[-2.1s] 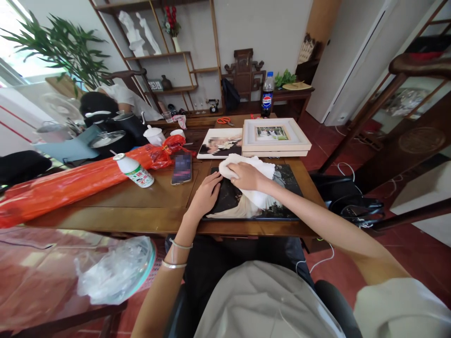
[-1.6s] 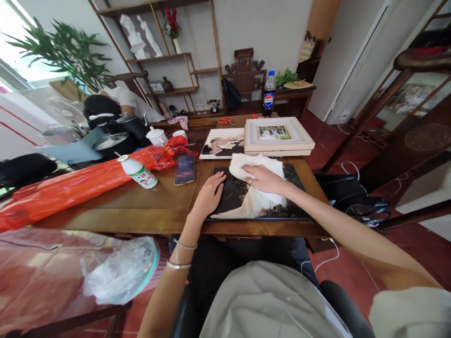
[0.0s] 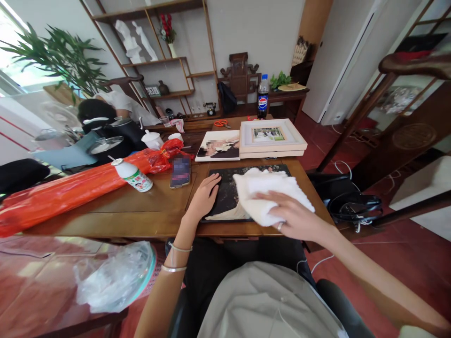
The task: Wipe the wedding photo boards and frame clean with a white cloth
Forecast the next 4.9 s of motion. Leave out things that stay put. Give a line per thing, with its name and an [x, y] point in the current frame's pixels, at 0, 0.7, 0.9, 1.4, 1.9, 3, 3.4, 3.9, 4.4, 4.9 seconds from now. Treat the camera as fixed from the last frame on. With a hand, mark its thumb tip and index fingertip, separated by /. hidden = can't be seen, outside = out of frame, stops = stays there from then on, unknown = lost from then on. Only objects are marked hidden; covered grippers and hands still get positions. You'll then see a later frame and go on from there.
white cloth: [271, 194] [249, 203] [284, 187] [253, 183] [281, 187] [279, 187] [277, 187] [283, 202] [278, 168] [274, 189]
right hand: [278, 220]/[268, 224] [259, 241]/[242, 238] [290, 216]/[279, 219] [245, 208]/[232, 202] [295, 210]/[285, 214] [284, 213]/[272, 215] [286, 207]/[280, 210] [299, 230]/[289, 238] [277, 184]/[270, 183] [285, 216]/[274, 217]

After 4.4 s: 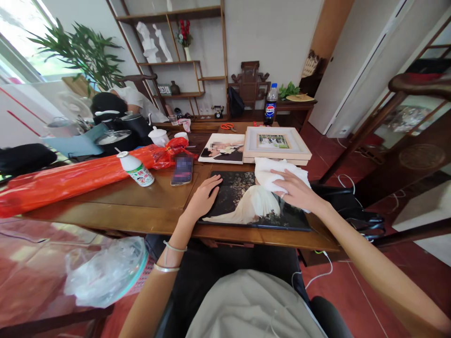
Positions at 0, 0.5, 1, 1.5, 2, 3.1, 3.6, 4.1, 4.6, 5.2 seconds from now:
white cloth: [280, 177] [274, 197] [271, 194] [273, 176] [272, 220] [266, 188] [260, 208] [265, 175] [251, 194] [244, 213]
right hand: [278, 192]/[271, 190] [283, 226]/[272, 225] [279, 220]/[265, 221] [270, 186]/[269, 187] [286, 254]/[280, 256] [265, 205]/[255, 203] [255, 243]/[247, 237] [257, 186]/[250, 183] [248, 214]/[237, 210] [227, 243]/[224, 239]

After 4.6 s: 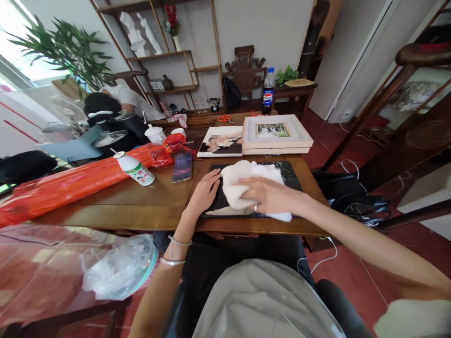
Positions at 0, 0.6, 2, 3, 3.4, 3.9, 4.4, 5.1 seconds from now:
white cloth: [252, 185] [246, 204] [234, 169] [254, 172] [248, 204] [255, 170] [255, 178] [250, 186]
right hand: [250, 206]/[239, 202] [231, 235]/[227, 231] [220, 168]/[213, 166] [234, 182]/[233, 176] [238, 244]/[230, 236] [243, 180]/[235, 177] [247, 190]/[240, 186] [248, 208]/[240, 203]

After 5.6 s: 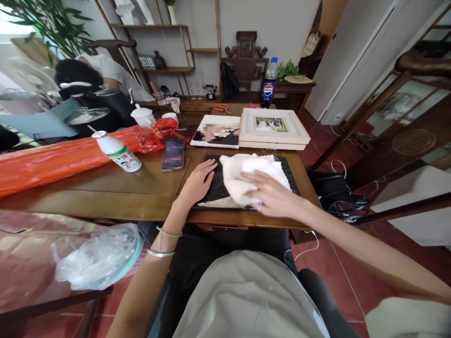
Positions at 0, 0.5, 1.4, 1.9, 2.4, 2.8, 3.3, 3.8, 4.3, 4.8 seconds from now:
white cloth: [252, 178] [268, 157] [273, 156] [264, 193] [276, 167] [266, 191] [276, 176] [254, 170] [242, 186] [233, 164]
right hand: [252, 202]/[242, 200] [262, 170]/[254, 169] [269, 167]/[264, 166] [275, 223]/[269, 226] [273, 182]/[267, 182] [263, 218]/[256, 215] [272, 197]/[264, 196] [234, 182]/[230, 177] [224, 206]/[219, 200] [217, 161]/[211, 154]

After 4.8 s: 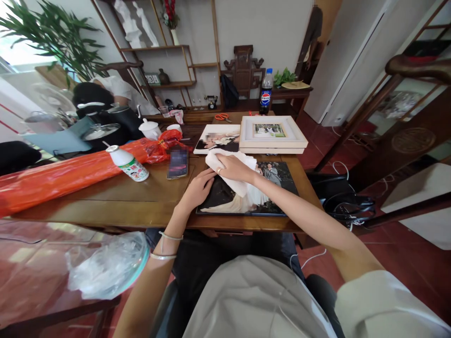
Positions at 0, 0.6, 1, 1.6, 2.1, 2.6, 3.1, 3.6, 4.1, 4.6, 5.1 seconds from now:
white cloth: [234, 170] [266, 176] [248, 177] [242, 195] [250, 180] [259, 167] [244, 197] [264, 178] [278, 174] [282, 203] [260, 168]
left hand: [214, 178]/[221, 173] [213, 178]/[222, 173] [214, 179]/[222, 173] [214, 179]/[222, 173] [213, 179]/[222, 172] [213, 178]/[221, 172] [213, 180]/[222, 172] [214, 178]/[221, 172] [214, 178]/[222, 171] [214, 178]/[223, 172] [211, 177]/[214, 164]
right hand: [218, 168]/[213, 161] [261, 194]/[249, 189] [244, 192]/[232, 188] [250, 224]/[235, 221] [250, 201]/[238, 199] [255, 177]/[248, 176] [247, 228]/[235, 225] [262, 195]/[252, 196] [282, 190]/[277, 192] [291, 236]/[283, 242] [246, 174]/[242, 173]

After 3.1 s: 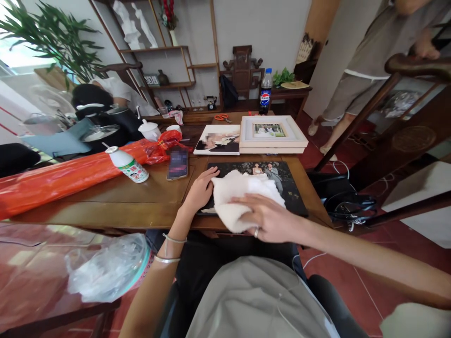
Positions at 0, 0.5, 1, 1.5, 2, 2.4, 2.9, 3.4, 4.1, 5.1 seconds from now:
white cloth: [245, 197] [264, 178] [279, 174] [283, 203] [260, 168] [221, 185] [229, 191] [399, 164] [329, 147] [283, 184]
dark wedding photo board with white back and stand: [249, 188] [249, 188] [249, 188] [249, 188] [249, 188] [251, 188] [254, 188] [310, 117] [253, 187] [247, 190]
left hand: [213, 180]/[222, 172] [214, 179]/[222, 172] [215, 178]/[222, 171] [214, 179]/[223, 173] [211, 177]/[214, 165] unknown
right hand: [248, 229]/[236, 225] [263, 195]/[252, 196] [283, 190]/[278, 192] [292, 236]/[285, 242] [247, 174]/[242, 172] [215, 209]/[206, 202] [212, 217]/[210, 213] [327, 143]/[379, 115] [317, 189]/[322, 198] [289, 204]/[275, 204]

